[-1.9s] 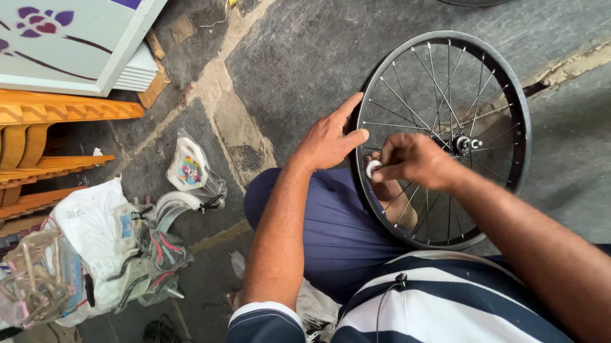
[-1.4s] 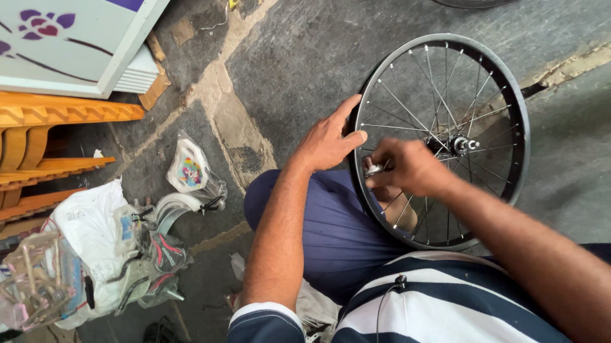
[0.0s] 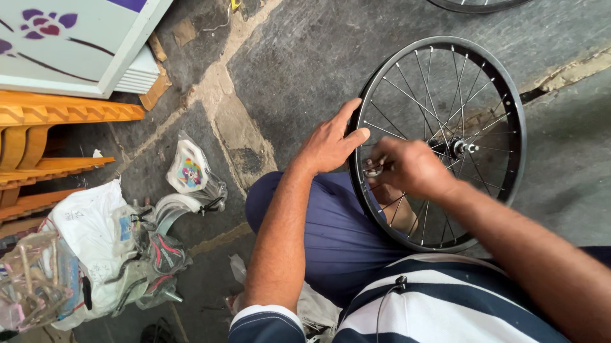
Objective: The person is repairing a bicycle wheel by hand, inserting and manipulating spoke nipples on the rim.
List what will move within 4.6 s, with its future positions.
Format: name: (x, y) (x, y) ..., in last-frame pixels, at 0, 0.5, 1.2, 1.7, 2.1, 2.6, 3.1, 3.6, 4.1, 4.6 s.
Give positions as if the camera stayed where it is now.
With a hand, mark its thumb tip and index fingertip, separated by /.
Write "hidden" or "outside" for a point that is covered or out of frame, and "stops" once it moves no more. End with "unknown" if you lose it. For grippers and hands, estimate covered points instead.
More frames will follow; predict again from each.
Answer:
left hand: (365, 131)/(355, 97) (363, 134)/(351, 99) (364, 133)/(353, 98) (364, 132)/(353, 97) (365, 132)/(354, 97) (367, 133)/(356, 97) (361, 133)/(354, 86) (359, 130)/(352, 114) (362, 129)/(353, 110) (361, 129)/(352, 108)
right hand: (376, 178)/(375, 160) (372, 189)/(369, 160) (374, 188)/(369, 155) (372, 178)/(368, 166) (375, 179)/(377, 167) (374, 178)/(375, 154) (382, 181)/(381, 171) (368, 165)/(366, 167) (374, 183)/(367, 169) (375, 179)/(374, 171)

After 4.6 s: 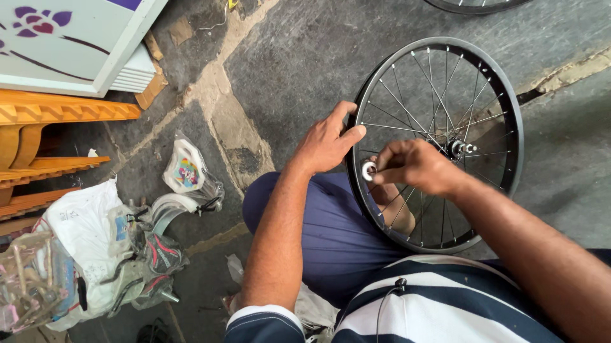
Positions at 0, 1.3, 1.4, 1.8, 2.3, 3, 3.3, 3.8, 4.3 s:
round silver spoke wrench: (369, 171) (372, 172) (373, 172) (376, 178) (379, 200) (371, 158) (375, 171) stops
left hand: (361, 129)/(352, 108) (364, 130)/(355, 107) (365, 129)/(355, 104) (375, 112)/(367, 83) (363, 134)/(350, 101) (368, 129)/(358, 101) (371, 126)/(361, 109) stops
right hand: (375, 180)/(374, 172) (375, 185)/(377, 163) (378, 187)/(372, 168) (375, 186)/(374, 172) (380, 202)/(375, 193) (372, 162)/(371, 154) (371, 182)/(378, 160) (375, 190)/(371, 165) (379, 180)/(376, 171)

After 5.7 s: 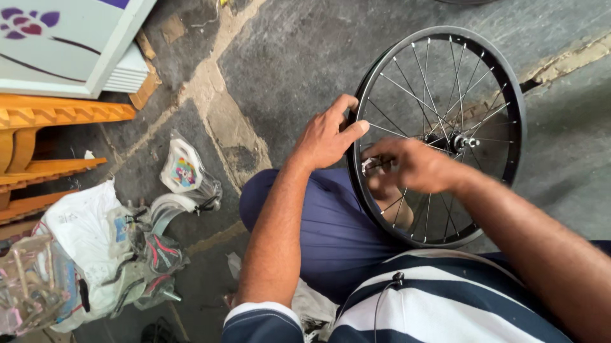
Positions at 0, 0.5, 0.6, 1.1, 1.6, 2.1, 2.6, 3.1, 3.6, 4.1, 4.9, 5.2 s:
round silver spoke wrench: (369, 165) (371, 168) (370, 170) (374, 171) (377, 175) (377, 173) (375, 173) (370, 171) (365, 168) (371, 176) stops
left hand: (366, 124)/(356, 105) (366, 128)/(356, 108) (366, 128)/(356, 108) (369, 127)/(359, 108) (370, 131)/(358, 112) (368, 126)/(356, 108) (367, 129)/(356, 112) (361, 129)/(354, 78) (360, 132)/(348, 96) (358, 116)/(350, 108) stops
right hand: (376, 186)/(368, 159) (373, 175)/(369, 160) (375, 179)/(373, 171) (374, 184)/(372, 162) (376, 187)/(365, 175) (374, 179)/(377, 164) (373, 190)/(370, 171) (372, 193)/(371, 185) (370, 176)/(370, 163) (367, 188)/(364, 166) (373, 194)/(362, 163) (369, 188)/(367, 170)

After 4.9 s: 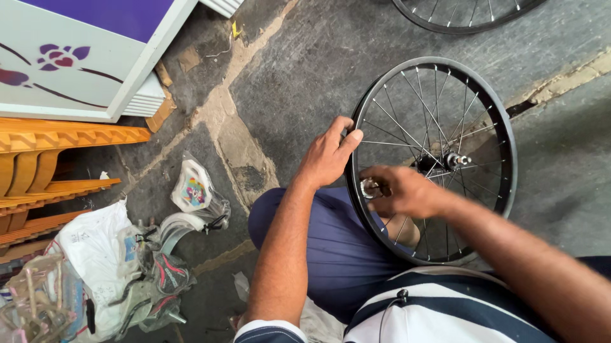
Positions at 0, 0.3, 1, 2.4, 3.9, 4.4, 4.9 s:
left hand: (358, 133)/(351, 126) (360, 132)/(354, 125) (363, 131)/(355, 123) (365, 113)/(356, 97) (362, 133)/(351, 130) stops
right hand: (375, 208)/(364, 179) (371, 202)/(370, 185) (371, 199)/(370, 179) (371, 193)/(372, 182) (367, 193)/(362, 165) (365, 194)/(362, 172) (369, 190)/(361, 168)

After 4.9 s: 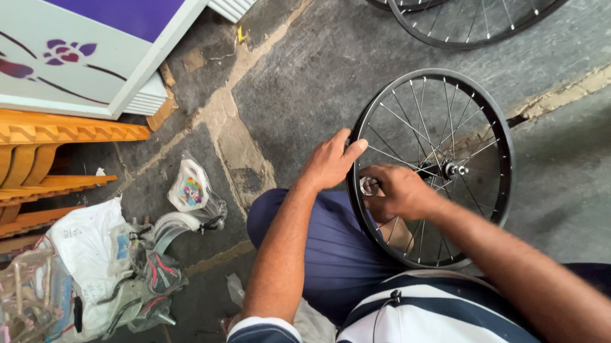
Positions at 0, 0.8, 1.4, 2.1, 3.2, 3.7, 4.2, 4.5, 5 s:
left hand: (364, 142)/(350, 137) (364, 143)/(351, 137) (363, 140)/(351, 134) (362, 141)/(356, 116) (362, 154)/(353, 124) (361, 155)/(354, 126) (362, 153)/(354, 123) stops
right hand: (368, 198)/(361, 177) (366, 198)/(366, 177) (369, 194)/(372, 183) (364, 195)/(367, 190) (365, 193)/(369, 177) (365, 194)/(372, 177) (364, 197)/(363, 177) (369, 190)/(374, 175) (367, 193)/(367, 176)

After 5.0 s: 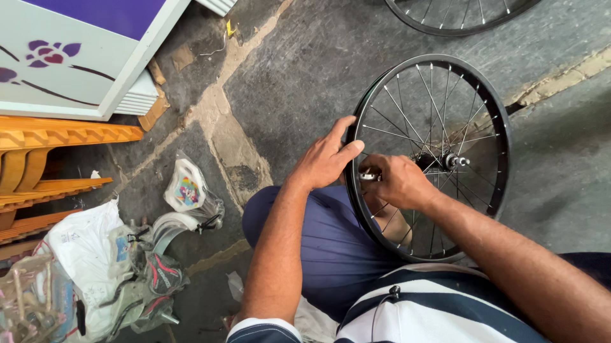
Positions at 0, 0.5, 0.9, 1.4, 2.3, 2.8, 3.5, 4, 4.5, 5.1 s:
black spoked bicycle wheel: (431, 159) (429, 157) (429, 158) (432, 158) (431, 158) (421, 171) (434, 146) (391, 228) (410, 172) (411, 151)
round silver spoke wrench: (368, 175) (367, 172) (367, 172) (367, 170) (367, 170) (431, 105) outside (412, 156) (385, 135) (370, 169)
left hand: (360, 142)/(351, 113) (359, 139)/(351, 114) (359, 139)/(350, 114) (361, 140)/(353, 115) (359, 137)/(350, 112) (393, 167)/(369, 102) (411, 177)/(369, 104) (369, 215)/(343, 176) (357, 154)/(352, 144) (345, 134)/(343, 119)
right hand: (366, 186)/(365, 168) (365, 185)/(361, 168) (363, 185)/(364, 164) (370, 182)/(377, 170) (365, 184)/(368, 170) (431, 126)/(438, 111) outside (416, 175)/(420, 162) (388, 155)/(394, 144) (376, 184)/(374, 171)

